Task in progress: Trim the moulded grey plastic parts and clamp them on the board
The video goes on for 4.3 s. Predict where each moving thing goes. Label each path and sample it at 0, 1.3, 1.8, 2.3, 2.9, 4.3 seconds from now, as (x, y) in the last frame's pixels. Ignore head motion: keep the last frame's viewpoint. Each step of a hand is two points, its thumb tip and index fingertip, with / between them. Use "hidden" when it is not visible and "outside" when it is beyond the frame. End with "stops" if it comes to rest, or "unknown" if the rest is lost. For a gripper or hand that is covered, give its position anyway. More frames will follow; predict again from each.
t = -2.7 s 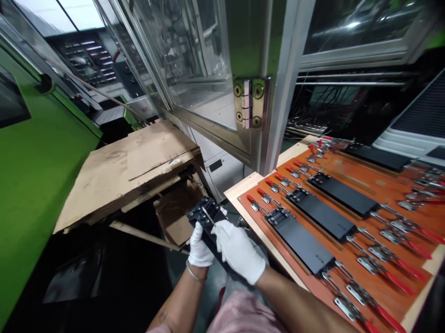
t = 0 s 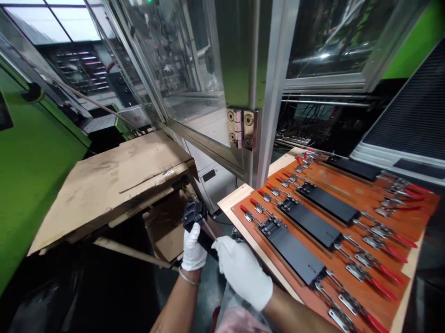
grey moulded plastic part: (200, 231) (180, 229) (196, 241) (209, 251) (218, 229) (196, 228)
thin metal trimming knife: (211, 233) (214, 235) (189, 269) (246, 240) (266, 228) (231, 251)
left hand: (196, 223)/(195, 211) (183, 239)/(174, 220) (175, 236)/(189, 220) (169, 231)/(201, 212) (195, 219)/(206, 206) (172, 222)/(180, 196)
right hand: (218, 246)/(213, 257) (223, 242)/(217, 252) (196, 279)/(192, 298) (250, 247)/(241, 247) (274, 237)/(262, 248) (246, 252)/(236, 254)

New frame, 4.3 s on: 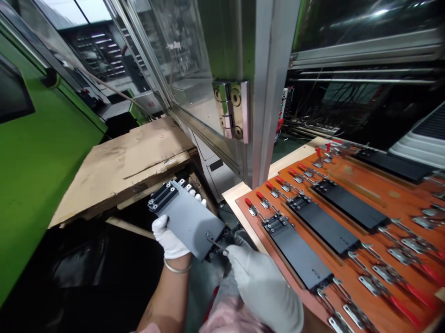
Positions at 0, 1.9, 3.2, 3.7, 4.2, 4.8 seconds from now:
grey moulded plastic part: (190, 221) (199, 228) hidden hidden hidden (205, 229)
thin metal trimming knife: (222, 249) (216, 263) (220, 263) (219, 270) (218, 251) (209, 255)
left hand: (164, 214)/(176, 187) (184, 209)/(206, 202) unknown
right hand: (238, 252)/(228, 252) (238, 261)/(228, 275) (244, 268)/(229, 272) (240, 268)/(227, 277) (240, 267)/(222, 269) (232, 265)/(215, 269)

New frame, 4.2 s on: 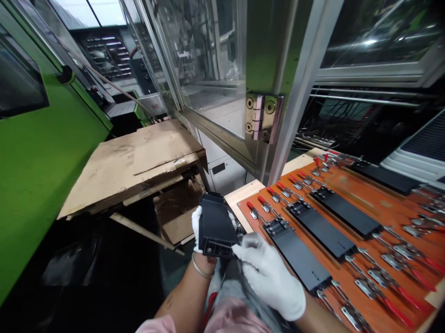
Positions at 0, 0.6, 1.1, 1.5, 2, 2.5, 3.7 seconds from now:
grey moulded plastic part: hidden (214, 227) (194, 222) (171, 221) (166, 223) (169, 222) (137, 237)
thin metal trimming knife: (228, 247) (219, 250) (230, 247) (227, 253) (227, 253) (215, 271) hidden
right hand: (249, 263)/(232, 263) (241, 260)/(225, 263) (251, 263)/(237, 265) (241, 268)/(229, 264) (238, 271)/(226, 269) (230, 286)/(219, 291) (199, 187)/(199, 191)

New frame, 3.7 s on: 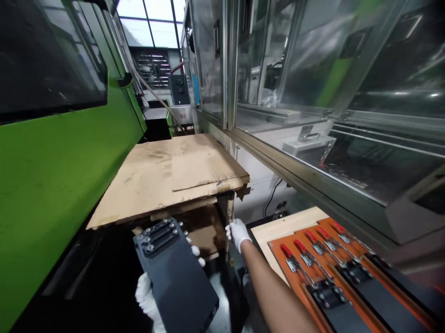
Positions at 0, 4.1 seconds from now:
grey moulded plastic part: (177, 277) (282, 303)
left hand: (148, 274)/(180, 244) (254, 258)/(291, 259)
right hand: (234, 212)/(232, 216) outside/(299, 310)

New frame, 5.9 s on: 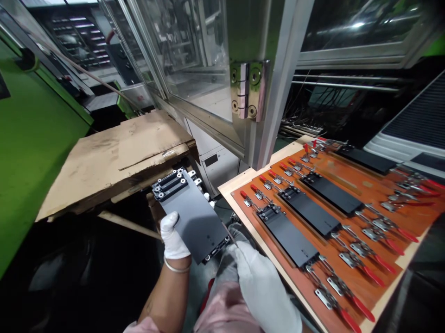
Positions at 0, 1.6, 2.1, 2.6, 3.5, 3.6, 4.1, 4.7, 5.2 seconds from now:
grey moulded plastic part: hidden (199, 214) (200, 213) (197, 221) (206, 248) (204, 247) (216, 247) (224, 249) (233, 250)
thin metal trimming knife: (232, 239) (248, 248) (246, 248) (266, 246) (215, 212) (215, 213) (223, 211) (237, 208) (251, 193)
right hand: (238, 255)/(230, 245) (249, 250)/(238, 250) (249, 252)/(238, 252) (276, 256)/(257, 250) (223, 230)/(215, 235) (223, 229)/(216, 233) (232, 222)/(225, 232) (222, 213)/(230, 209) (239, 203)/(242, 210)

